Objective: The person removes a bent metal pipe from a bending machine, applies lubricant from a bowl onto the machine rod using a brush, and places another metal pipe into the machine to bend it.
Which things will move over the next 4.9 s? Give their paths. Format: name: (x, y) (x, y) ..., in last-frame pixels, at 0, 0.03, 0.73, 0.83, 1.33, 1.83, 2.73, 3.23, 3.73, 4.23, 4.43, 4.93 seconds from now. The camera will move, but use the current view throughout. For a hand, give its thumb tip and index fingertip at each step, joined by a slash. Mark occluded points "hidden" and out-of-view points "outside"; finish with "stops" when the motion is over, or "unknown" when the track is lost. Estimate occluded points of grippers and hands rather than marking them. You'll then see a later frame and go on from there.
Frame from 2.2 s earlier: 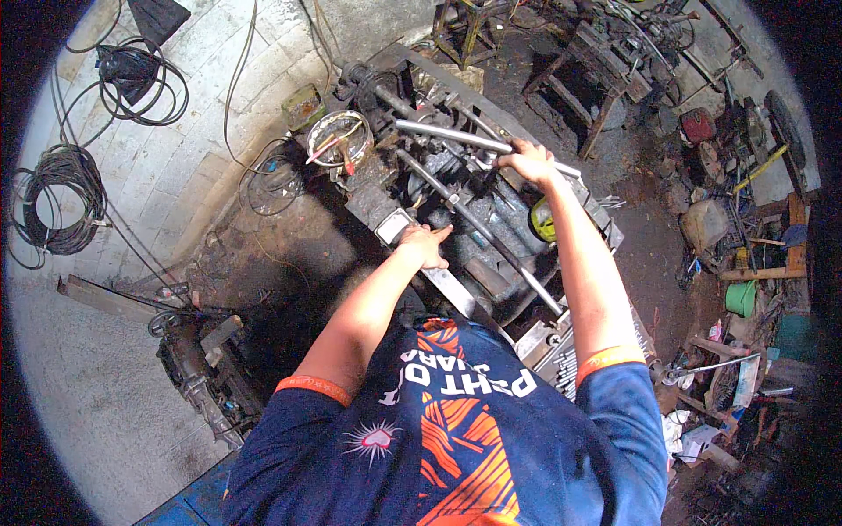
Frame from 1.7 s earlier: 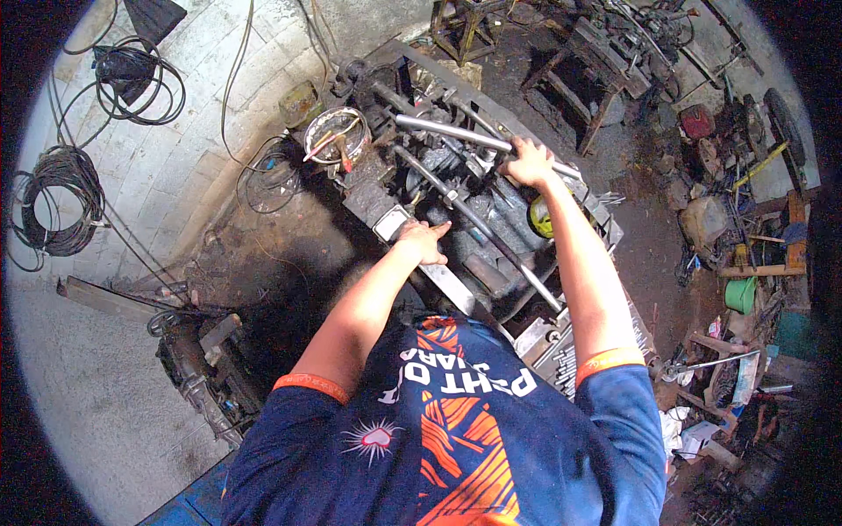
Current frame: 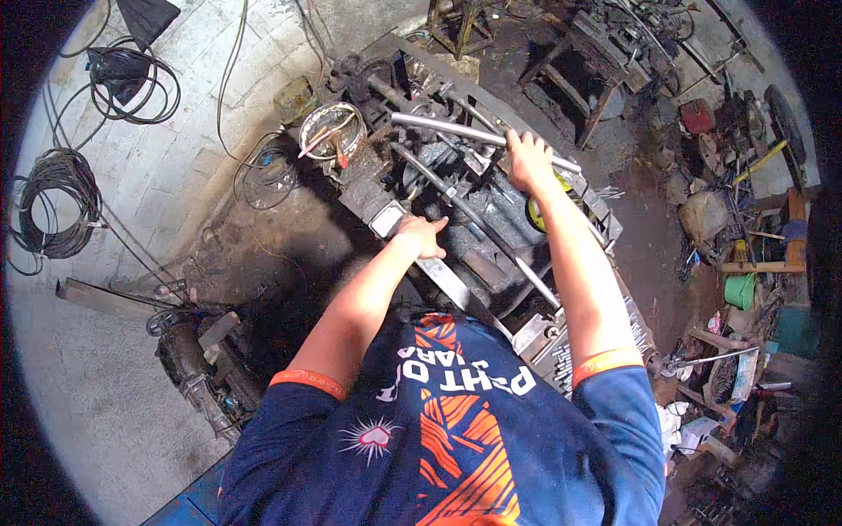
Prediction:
right hand: (520, 165)/(511, 135) (520, 165)/(511, 135) (519, 168)/(511, 134) (520, 166)/(512, 135) (519, 165)/(515, 139) (525, 181)/(523, 140) (525, 179)/(528, 137) (524, 177)/(525, 139) (522, 178)/(524, 139) stops

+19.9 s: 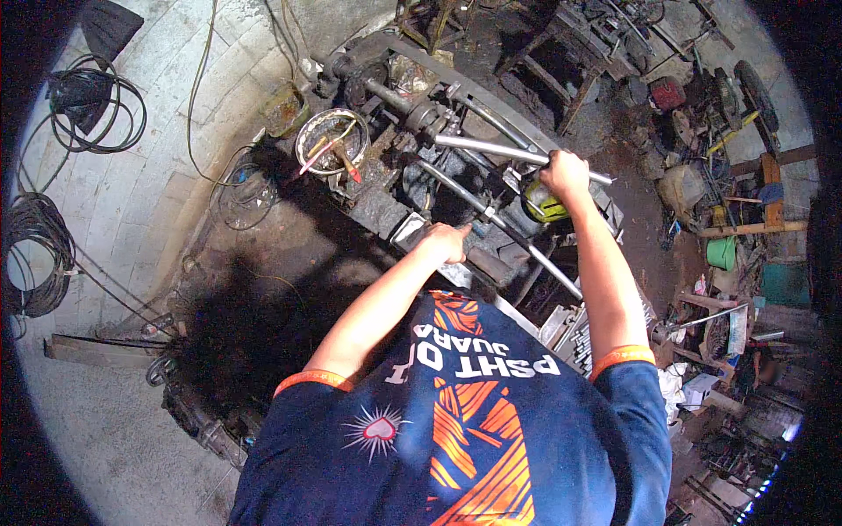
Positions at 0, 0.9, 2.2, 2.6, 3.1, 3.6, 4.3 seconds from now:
left hand: (461, 260)/(467, 224) (460, 259)/(466, 224) (455, 259)/(466, 225) (455, 259)/(465, 226) (454, 260)/(461, 228) (453, 257)/(444, 241) (453, 257)/(444, 237)
right hand: (549, 172)/(554, 167) (551, 172)/(557, 165) (552, 173)/(558, 169) (533, 175)/(552, 167) (527, 176)/(530, 157) (519, 178)/(522, 164) (518, 176)/(523, 165)

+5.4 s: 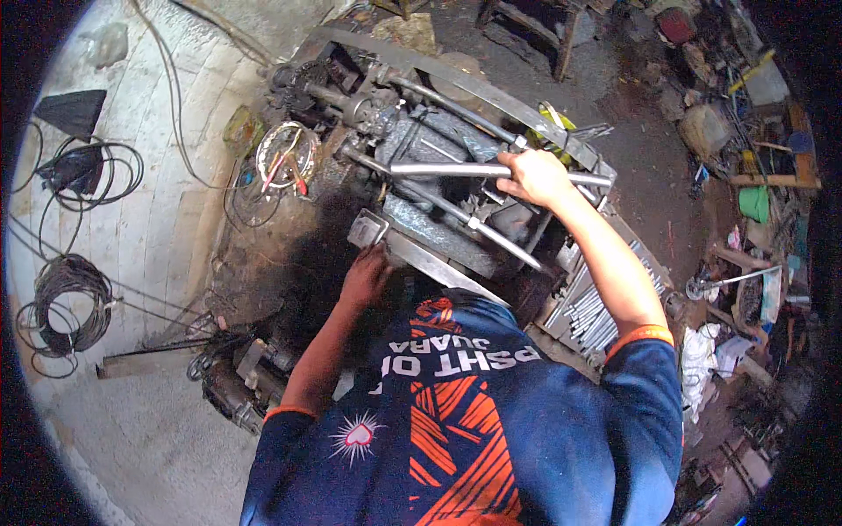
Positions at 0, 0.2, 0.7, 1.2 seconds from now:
silver metal pipe: (501, 171) (511, 174) (527, 174) (512, 170)
left hand: (392, 267)/(385, 254) (390, 244)/(384, 229) (462, 200)/(449, 194) (482, 224)/(480, 220)
right hand: (504, 184)/(507, 165) (502, 181)/(524, 167) (556, 156)/(581, 164) (452, 151)/(463, 146)

